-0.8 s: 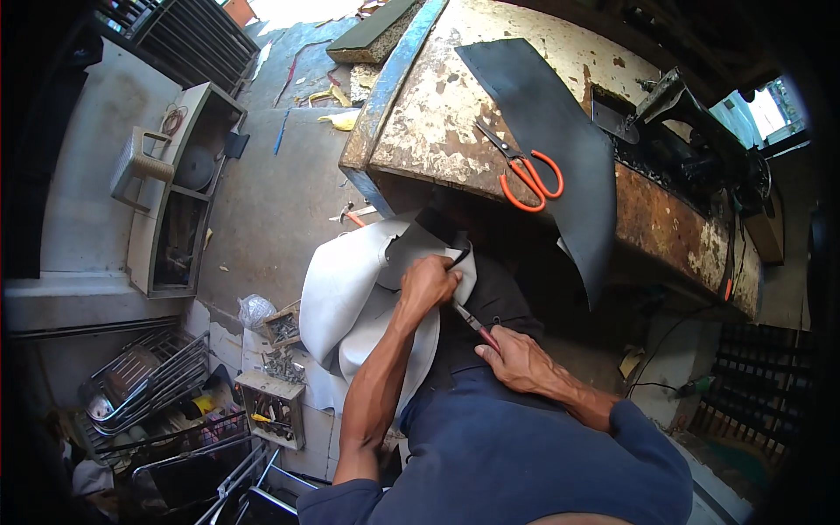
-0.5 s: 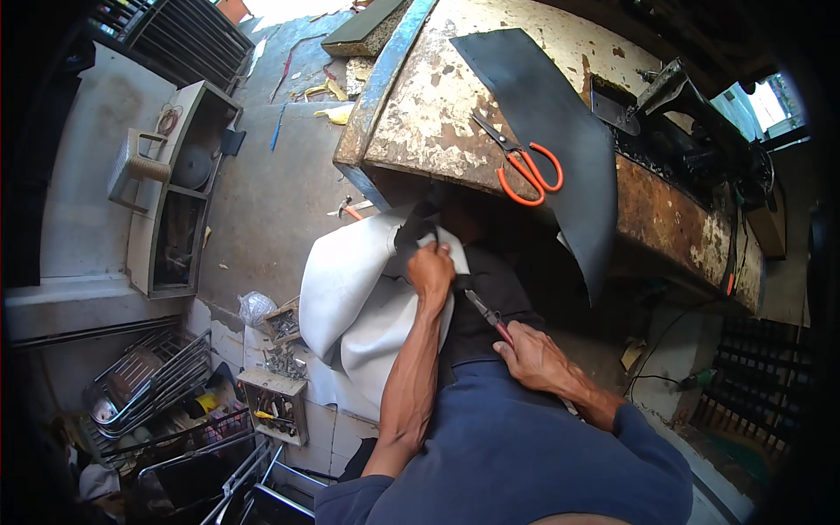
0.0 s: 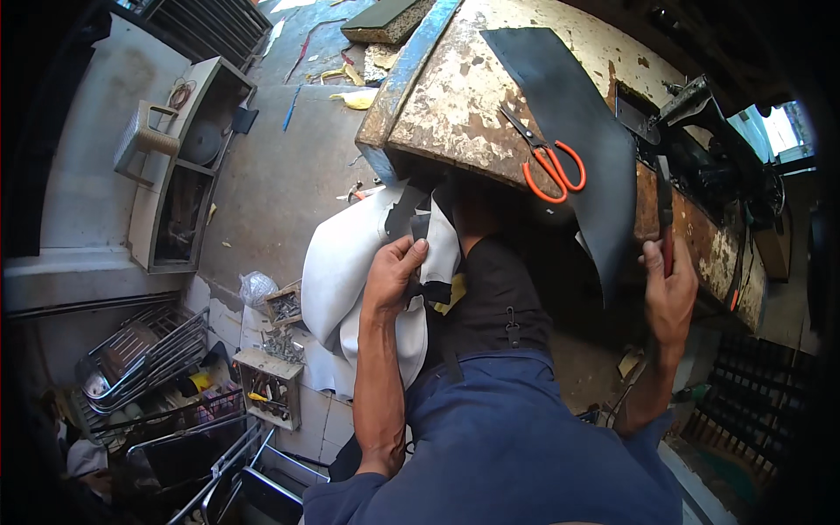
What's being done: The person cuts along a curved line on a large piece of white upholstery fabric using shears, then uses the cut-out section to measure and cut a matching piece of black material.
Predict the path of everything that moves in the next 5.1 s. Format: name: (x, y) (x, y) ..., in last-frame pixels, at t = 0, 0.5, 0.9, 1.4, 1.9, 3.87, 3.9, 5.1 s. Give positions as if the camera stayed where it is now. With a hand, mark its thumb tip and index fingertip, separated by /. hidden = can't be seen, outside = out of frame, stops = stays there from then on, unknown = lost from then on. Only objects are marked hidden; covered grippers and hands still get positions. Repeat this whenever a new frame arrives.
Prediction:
white and black upholstery fabric: (371, 269) (372, 265) (366, 269) (364, 285) (376, 286) (366, 271) (364, 272) (371, 279)
red-handled pliers: (665, 220) (493, 292) (486, 292) (518, 410) (663, 181) (651, 197) stops
left hand: (428, 238)/(434, 249) (438, 244)/(436, 260) (438, 245)/(432, 266) (389, 222)/(388, 234) (453, 292)/(442, 269) (315, 294)/(316, 296) (313, 295)/(314, 297) (350, 285)/(354, 283)
right hand: (649, 245)/(653, 248) (509, 322)/(517, 298) (499, 320)/(516, 301) (531, 403)/(547, 390) (656, 195)/(667, 194) (476, 244)/(474, 246) (484, 242)/(482, 244) (541, 155)/(545, 128)

